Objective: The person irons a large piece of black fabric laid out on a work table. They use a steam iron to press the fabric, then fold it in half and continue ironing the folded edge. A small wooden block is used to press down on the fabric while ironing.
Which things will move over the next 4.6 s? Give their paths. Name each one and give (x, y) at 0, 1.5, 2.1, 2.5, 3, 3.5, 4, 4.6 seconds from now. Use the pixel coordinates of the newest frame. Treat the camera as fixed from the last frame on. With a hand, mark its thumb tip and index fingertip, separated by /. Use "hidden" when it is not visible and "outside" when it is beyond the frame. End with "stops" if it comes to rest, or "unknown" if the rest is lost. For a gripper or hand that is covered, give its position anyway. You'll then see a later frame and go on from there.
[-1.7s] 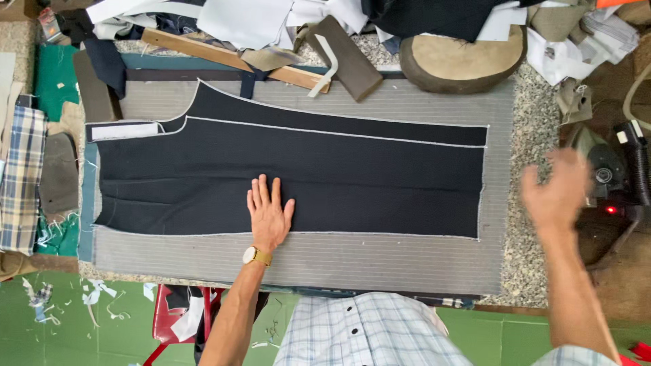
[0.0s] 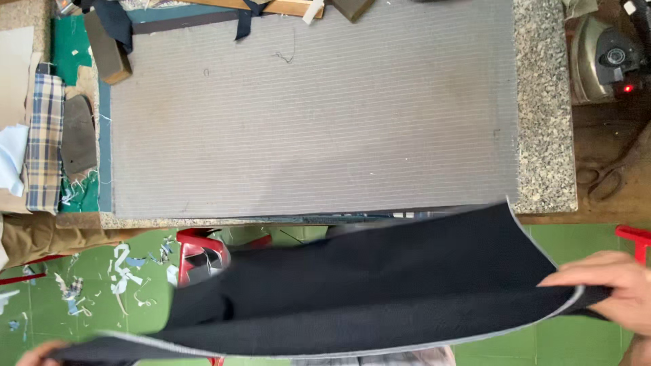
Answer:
black trouser fabric panel: (331, 300) (314, 112) (297, 108) (284, 121) (305, 127) (307, 131) (291, 127) (277, 123)
small white fabric strip: (313, 10) outside hidden hidden hidden hidden hidden hidden
left hand: (76, 342)/(82, 329) outside (325, 105)/(319, 83) (329, 147)/(309, 126) (330, 169)/(299, 163) (232, 129)/(202, 123) (227, 74)/(204, 63) (305, 140)/(290, 118)
right hand: (559, 295)/(540, 283) (437, 98)/(459, 84) (440, 95)/(465, 80) (450, 124)/(478, 102) (449, 180)/(477, 143) (447, 74)/(468, 48) (435, 59)/(467, 37) (448, 168)/(469, 144)

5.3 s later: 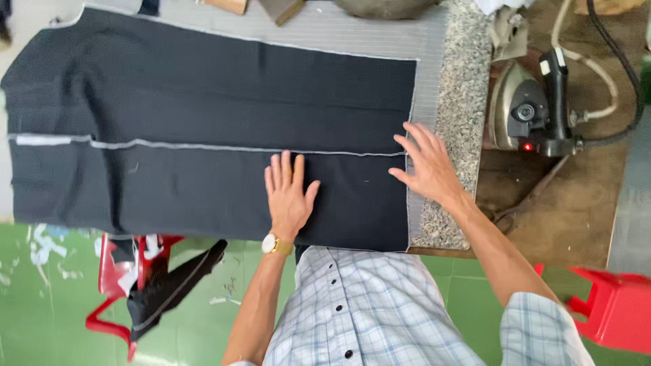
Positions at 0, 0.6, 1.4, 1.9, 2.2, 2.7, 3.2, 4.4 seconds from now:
black trouser fabric panel: (209, 140) (231, 145) (231, 139) (255, 130) (258, 129) (257, 129) (254, 129) (244, 139)
steam iron with black handle: (529, 110) (529, 110) (529, 110) (529, 110) (529, 110) (536, 109) (535, 108) (479, 164)
left hand: (318, 181)/(299, 156) (324, 173)/(303, 152) (355, 174)/(345, 152) (395, 177)/(391, 153) (397, 177)/(403, 154) (413, 183)/(409, 151) (413, 184)/(409, 152) (415, 193)/(401, 153)
right hand: (389, 172)/(396, 136) (388, 183)/(397, 129) (394, 173)/(400, 130) (396, 183)/(402, 128) (407, 171)/(412, 123) (545, 110)/(577, 86) (539, 79)/(546, 81) (445, 174)/(457, 156)

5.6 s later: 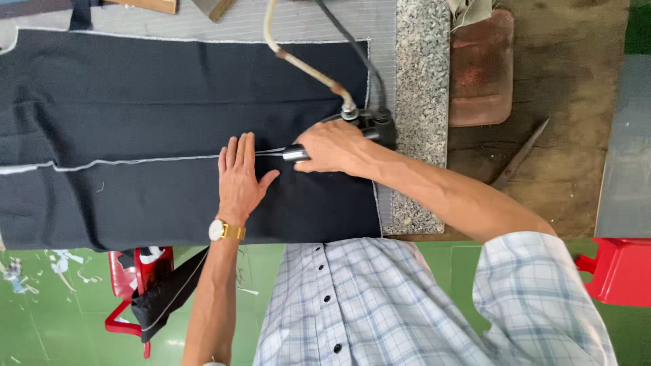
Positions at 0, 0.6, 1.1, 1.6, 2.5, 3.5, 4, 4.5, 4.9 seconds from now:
steam iron with black handle: (336, 142) (368, 142) (300, 142) (263, 153) (450, 156) (238, 152) (173, 152) (235, 162) (380, 165)
left hand: (279, 172)/(250, 136) (278, 174)/(245, 129) (229, 186)/(195, 146) (217, 191)/(172, 142) (225, 177)/(194, 123) (191, 175)/(170, 125) (157, 187)/(136, 123) (163, 186)/(143, 124) (228, 186)/(214, 158)
right hand: (297, 167)/(311, 157) (322, 163)/(345, 151) (264, 173)/(278, 158) (221, 194)/(230, 162) (407, 163)/(427, 152) (192, 170)/(210, 155) (119, 177)/(151, 160) (186, 180)/(208, 167) (340, 171)/(363, 162)

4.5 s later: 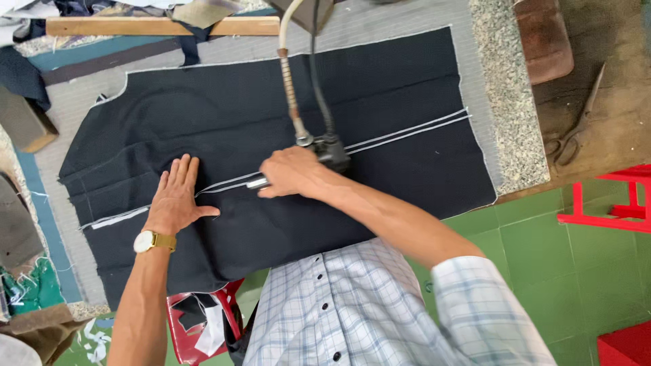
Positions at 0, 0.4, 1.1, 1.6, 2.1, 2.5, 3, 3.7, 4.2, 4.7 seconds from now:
steam iron with black handle: (299, 169) (441, 131) (374, 146) (246, 173) (299, 161) (417, 136) (440, 132) (347, 157) (346, 152) (435, 119)
flat dark wooden pressing block: (310, 12) (310, 12) (310, 12) (310, 12) (310, 12) outside (299, 70) (247, 175) (248, 176) (284, 167)
left hand: (223, 215)/(196, 160) (290, 196)/(272, 173) (269, 199)/(243, 180) (175, 205)/(143, 195) (223, 82)/(199, 54) (282, 12)/outside (301, 104)/(314, 46) (256, 198)/(242, 159) (259, 197)/(245, 156) (293, 189)/(281, 149)
right hand: (261, 193)/(275, 179) (408, 145)/(422, 136) (336, 164)/(345, 149) (210, 203)/(220, 188) (260, 189)/(274, 177) (379, 152)/(391, 149) (402, 149)/(415, 143) (305, 181)/(318, 167) (309, 177)/(323, 165) (399, 145)/(406, 138)

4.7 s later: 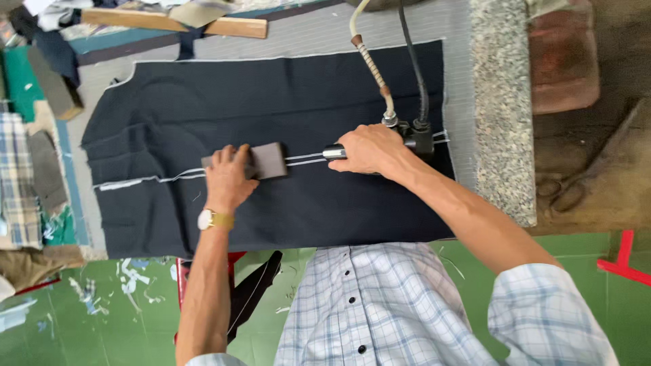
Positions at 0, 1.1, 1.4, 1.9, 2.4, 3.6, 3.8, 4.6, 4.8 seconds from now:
steam iron with black handle: (378, 145) (360, 152) (317, 161) (330, 155) (442, 137) (338, 153) (283, 158) (278, 166) (280, 166)
flat dark wooden pressing block: (245, 165) (238, 169) (234, 168) (236, 168) (251, 169) (242, 105) (226, 99) (240, 92) (240, 92)
left hand: (255, 186)/(248, 147) (244, 191)/(237, 152) (243, 191)/(233, 153) (246, 191)/(235, 152) (260, 190)/(251, 151) (246, 128)/(242, 88) (236, 117)/(227, 93) (156, 204)/(136, 192) (156, 200)/(134, 188)
right hand: (333, 166)/(350, 159) (307, 179)/(328, 165) (267, 186)/(293, 170) (288, 174)/(309, 166) (393, 151)/(407, 149) (294, 172)/(316, 161) (247, 175)/(267, 165) stops

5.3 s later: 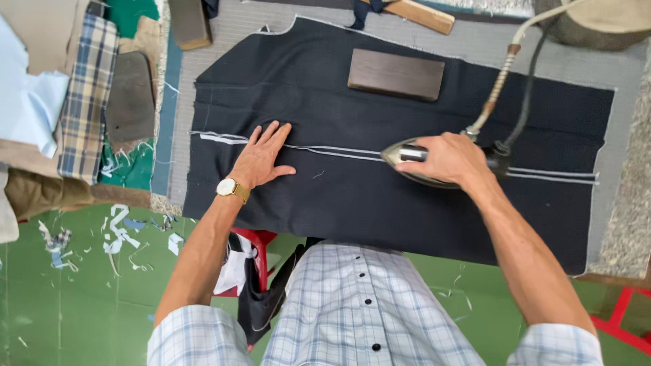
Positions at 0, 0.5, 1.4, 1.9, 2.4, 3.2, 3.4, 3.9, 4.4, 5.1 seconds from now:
steam iron with black handle: (444, 162) (335, 142) (282, 130) (306, 139) (468, 162) (426, 160) (384, 158) (387, 159) (516, 175) (621, 184)
flat dark wooden pressing block: (396, 75) (396, 75) (396, 75) (396, 75) (394, 75) (289, 145) (282, 141) (278, 139) (283, 142) (279, 147)
left hand: (298, 175)/(290, 127) (271, 157)/(265, 120) (237, 143)/(230, 105) (300, 72)/(296, 44) (384, 99)/(398, 52) (287, 164)/(292, 123) (281, 165)/(286, 122) (279, 164)/(281, 121) (284, 164)/(285, 122) (278, 170)/(284, 126)
right hand: (396, 168)/(418, 159) (288, 150)/(306, 141) (240, 144)/(258, 136) (264, 147)/(280, 142) (421, 159)/(435, 161) (374, 162)/(389, 159) (341, 166)/(362, 160) (346, 165)/(361, 158) (474, 183)/(483, 173) (573, 185)/(584, 179)

